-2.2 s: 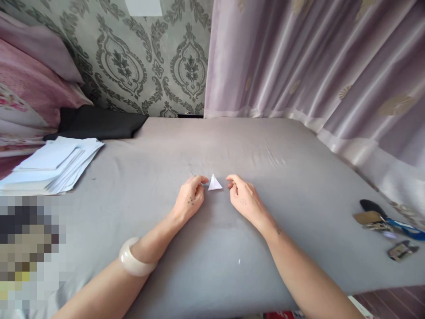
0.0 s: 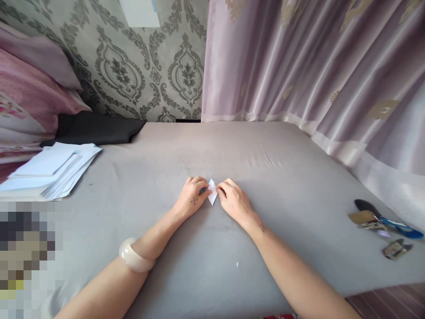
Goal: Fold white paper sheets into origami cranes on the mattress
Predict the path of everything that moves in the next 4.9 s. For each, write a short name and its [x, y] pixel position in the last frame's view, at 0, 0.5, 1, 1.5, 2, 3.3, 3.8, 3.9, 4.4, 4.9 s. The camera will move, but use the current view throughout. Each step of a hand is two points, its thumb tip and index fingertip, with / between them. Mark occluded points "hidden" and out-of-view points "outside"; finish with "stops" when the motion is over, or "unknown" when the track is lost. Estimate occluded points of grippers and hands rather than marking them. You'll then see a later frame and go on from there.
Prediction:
left hand: [211, 190]/[210, 191] [211, 188]/[213, 185] [210, 186]/[212, 188] [203, 185]/[206, 187] [209, 187]/[212, 189] [209, 188]/[210, 191] [211, 190]/[212, 191] [213, 190]/[213, 190] [214, 186]/[214, 188] [212, 190]/[217, 188]

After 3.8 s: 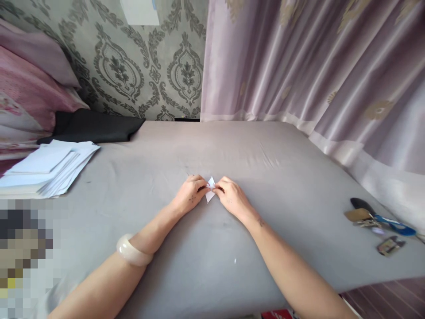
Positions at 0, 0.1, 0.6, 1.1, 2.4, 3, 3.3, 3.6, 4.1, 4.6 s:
white origami paper crane: [211, 190] [210, 190] [209, 191] [210, 193] [211, 197] [210, 200] [210, 200] [210, 201] [210, 201] [204, 187]
left hand: [210, 187]/[210, 189] [212, 188]/[212, 188] [213, 183]/[213, 185] [211, 187]/[216, 185] [215, 191]/[220, 191] [217, 192]/[219, 193] [217, 192]/[219, 192] [217, 191]/[217, 195] [217, 189]/[216, 194] [205, 176]/[207, 175]
right hand: [214, 189]/[213, 192] [214, 189]/[212, 192] [216, 185]/[214, 185] [222, 189]/[218, 188] [220, 188]/[222, 193] [219, 190]/[225, 195] [219, 189]/[223, 194] [219, 190]/[225, 194] [220, 191]/[226, 197] [220, 183]/[219, 182]

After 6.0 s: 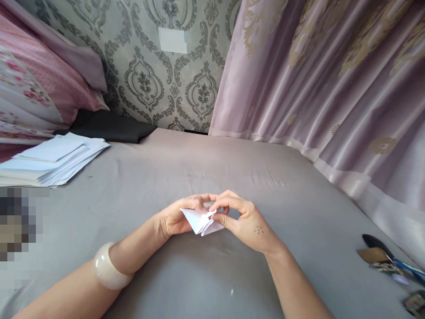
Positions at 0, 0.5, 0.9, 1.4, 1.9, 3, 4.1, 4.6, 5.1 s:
white origami paper crane: [203, 221] [220, 193] [214, 203] [212, 203] [211, 203] [213, 208] [213, 206] [214, 208] [216, 209]
left hand: [206, 214]/[219, 204] [196, 175]/[202, 179] [217, 198]/[214, 195] [217, 195]/[216, 195] [218, 195]/[216, 194] [220, 200]/[222, 203] stops
right hand: [213, 218]/[210, 214] [228, 189]/[229, 192] [221, 196]/[221, 199] [219, 197]/[218, 199] [218, 198]/[217, 199] [223, 196]/[221, 202] [222, 197]/[222, 201] [221, 198]/[225, 205] [223, 199]/[227, 205]

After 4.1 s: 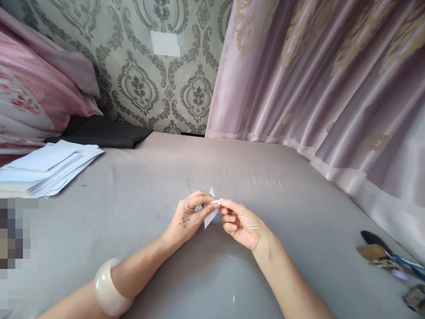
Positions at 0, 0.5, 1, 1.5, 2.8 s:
white origami paper crane: [211, 211] [212, 213] [214, 214] [209, 204] [227, 191]
left hand: [218, 206]/[221, 207] [220, 205]/[221, 208] [220, 206]/[220, 210] [213, 195]/[213, 199] [208, 193]/[213, 189]
right hand: [220, 202]/[220, 205] [219, 202]/[223, 209] [221, 204]/[225, 209] [220, 199]/[224, 206] [237, 191]/[235, 194]

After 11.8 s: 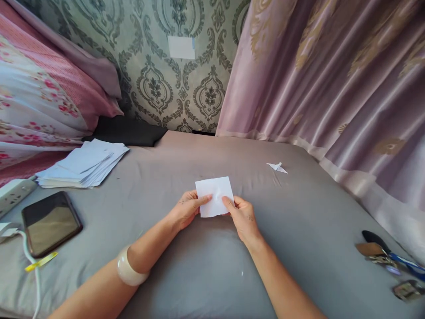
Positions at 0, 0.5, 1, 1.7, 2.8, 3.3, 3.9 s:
small white paper sheet: [214, 197] [214, 200] [220, 209] [215, 204] stops
left hand: [214, 196]/[216, 196] [215, 204]/[215, 202] [218, 209]/[220, 206] [201, 209]/[213, 208] [204, 199]/[198, 209] [204, 199]/[198, 210] [204, 201]/[208, 206]
right hand: [222, 197]/[220, 202] [223, 202]/[222, 203] [219, 205]/[217, 204] [234, 212]/[221, 212] [226, 202]/[230, 212] [227, 202]/[231, 212] [226, 206]/[219, 207]

